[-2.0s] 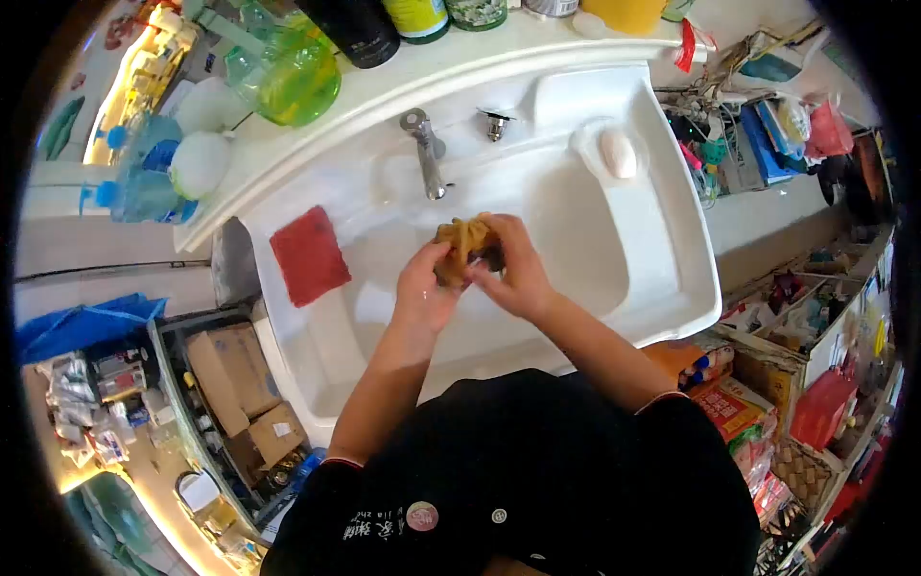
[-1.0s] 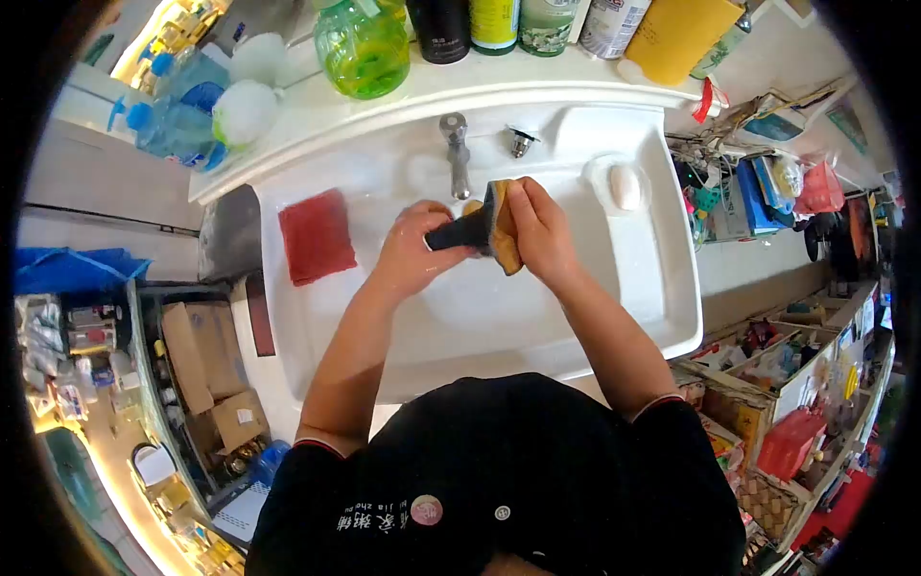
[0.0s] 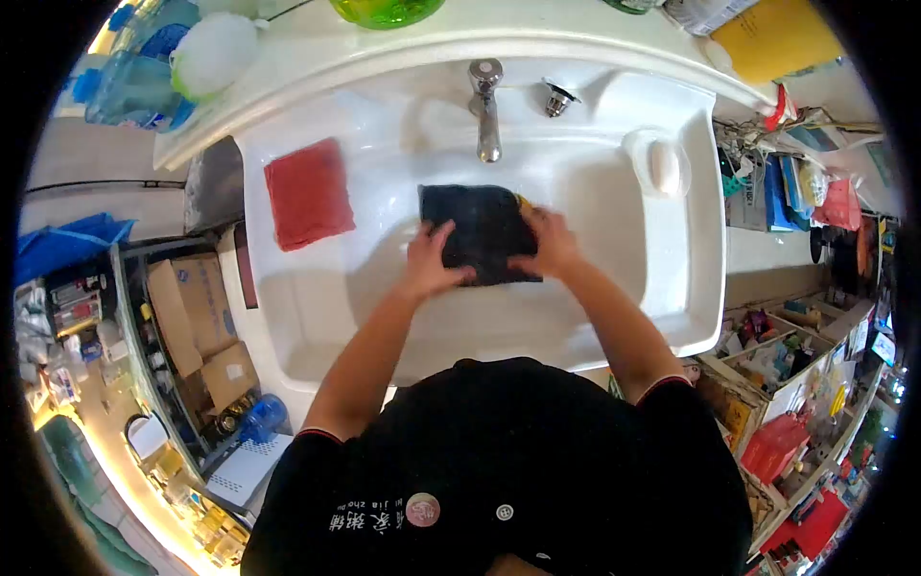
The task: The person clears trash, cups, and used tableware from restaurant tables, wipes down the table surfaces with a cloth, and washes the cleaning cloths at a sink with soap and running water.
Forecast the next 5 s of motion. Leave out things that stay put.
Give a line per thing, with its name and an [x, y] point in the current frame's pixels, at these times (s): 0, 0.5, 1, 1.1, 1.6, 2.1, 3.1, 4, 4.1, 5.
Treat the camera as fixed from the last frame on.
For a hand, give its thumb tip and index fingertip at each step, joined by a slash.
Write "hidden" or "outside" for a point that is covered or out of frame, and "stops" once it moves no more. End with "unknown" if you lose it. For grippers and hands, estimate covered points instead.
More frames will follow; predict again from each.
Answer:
dark gray and yellow cloth: [481, 233] [470, 219] [504, 226] [511, 230] [467, 249] [441, 260] [435, 256] [429, 222] [429, 222] [454, 239]
metal drain stopper: [558, 98] [558, 98] [558, 98] [558, 98] [558, 98] [558, 99] [487, 199] stops
left hand: [453, 257]/[448, 230] [458, 209]/[476, 211] [475, 199]/[493, 209] [474, 212]/[491, 219] [459, 200]/[472, 201] [428, 260]/[423, 274] [433, 262]/[428, 270] [525, 171]/[538, 182] [548, 168]/[556, 181] [446, 269]/[446, 250]
right hand: [531, 240]/[530, 219] [452, 253]/[454, 229] [474, 207]/[484, 206] [483, 205]/[492, 204] [450, 217]/[458, 213] [562, 101]/[573, 82] [538, 125]/[542, 113] [510, 112]/[501, 89] [546, 149]/[549, 138] [498, 256]/[492, 232]

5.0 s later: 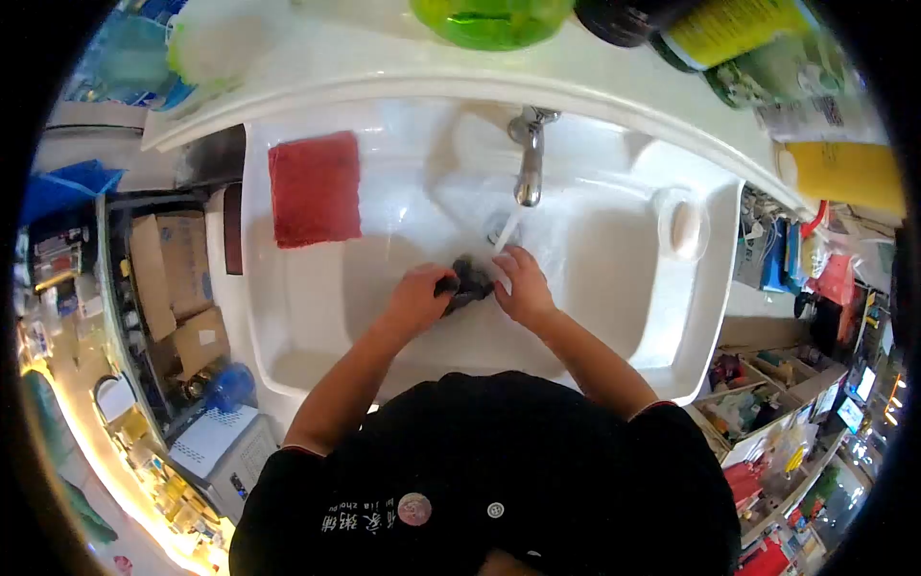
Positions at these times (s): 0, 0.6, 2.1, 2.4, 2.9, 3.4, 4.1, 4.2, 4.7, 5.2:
dark gray and yellow cloth: [468, 282] [543, 383] [494, 233] [475, 265] [491, 281] [502, 282] [497, 311] [499, 296] [499, 268] [473, 272]
left hand: [446, 294]/[449, 273] [445, 266]/[422, 274] [474, 270]/[453, 240] [462, 227]/[482, 234] [474, 255]/[479, 259] [458, 288]/[455, 254] [437, 259]/[460, 252] [449, 253]/[464, 247] [465, 275]/[434, 251] [431, 246]/[447, 245]
right hand: [500, 285]/[498, 259] [533, 282]/[528, 264] [493, 252]/[511, 231] [419, 294]/[430, 277] [490, 243]/[493, 240] [512, 260]/[516, 236] [445, 337]/[442, 315] [455, 299]/[455, 292] [519, 264]/[511, 245] [442, 319]/[442, 294]

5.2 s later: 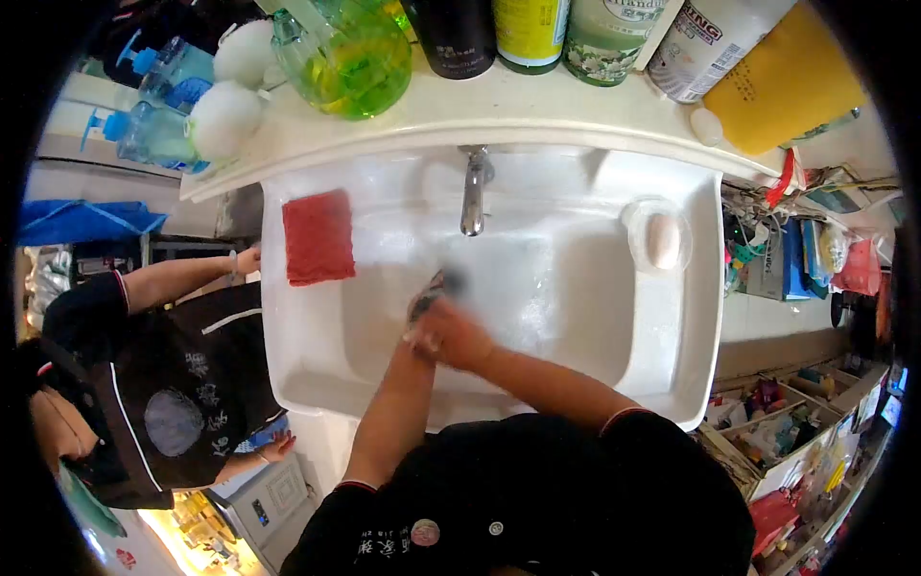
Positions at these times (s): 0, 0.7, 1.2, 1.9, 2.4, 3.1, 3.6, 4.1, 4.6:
dark gray and yellow cloth: [436, 295] [480, 276] [446, 311] [459, 278] [491, 280] [486, 297] [471, 277] [460, 345] [409, 331]
left hand: [430, 286]/[446, 285] [449, 305]/[448, 308] [427, 291]/[447, 287] [469, 280]/[456, 270] [463, 292]/[449, 280] [491, 153]/[480, 132] [432, 256]/[477, 272] [464, 355]/[474, 339] [410, 336]/[423, 317]
right hand: [424, 344]/[424, 322] [483, 309]/[483, 290] [431, 360]/[418, 336] [466, 297]/[471, 280] [500, 282]/[510, 262] [501, 298]/[495, 281] [459, 326]/[438, 309] [494, 340]/[458, 307] [478, 280]/[487, 255]

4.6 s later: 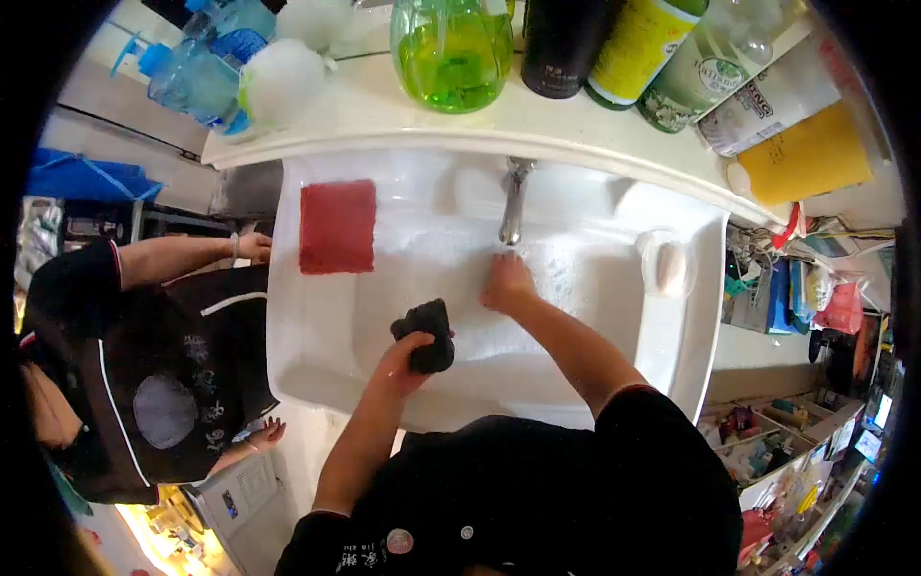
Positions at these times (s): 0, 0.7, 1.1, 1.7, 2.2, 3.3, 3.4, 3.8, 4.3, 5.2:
dark gray and yellow cloth: [426, 334] [455, 335] [486, 331] [596, 348] [573, 331] [548, 351] [540, 343] [541, 345] [533, 339] [555, 349]
left hand: [428, 339]/[439, 321] [458, 336]/[473, 332] [496, 353]/[501, 333] [605, 365]/[603, 359] [575, 350]/[567, 343] [552, 376]/[556, 347] [544, 367]/[544, 345] [550, 363]/[539, 349] [548, 349]/[540, 333] [557, 373]/[539, 348]
right hand: [491, 290]/[501, 266] [489, 156]/[512, 132] [550, 224]/[549, 188] [584, 336]/[584, 325] [560, 289]/[566, 314] [551, 335]/[551, 327] [549, 337]/[550, 328] [545, 332]/[546, 329] [544, 324]/[545, 325] [559, 339]/[560, 326]

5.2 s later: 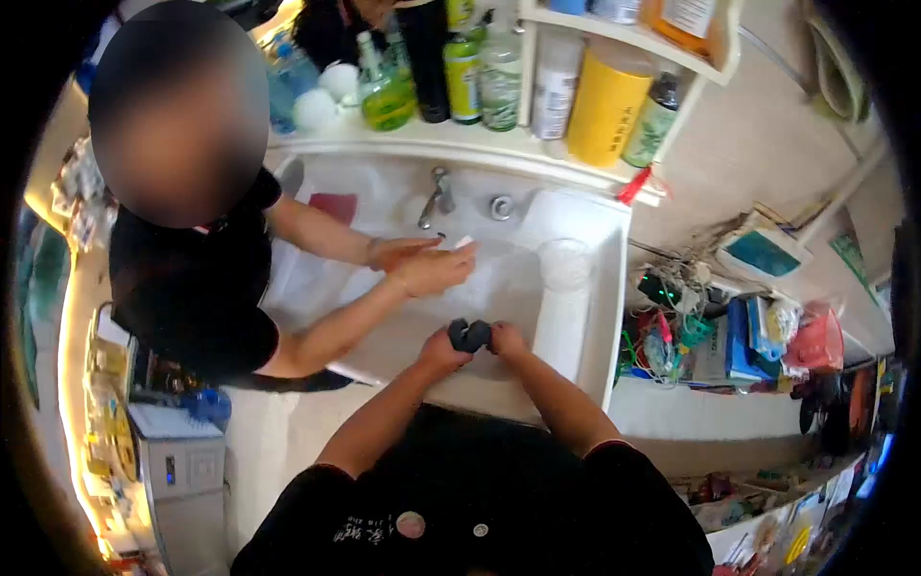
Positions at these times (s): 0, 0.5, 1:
right hand: [486, 346]/[488, 336] [488, 323]/[486, 334] [484, 347]/[487, 337]

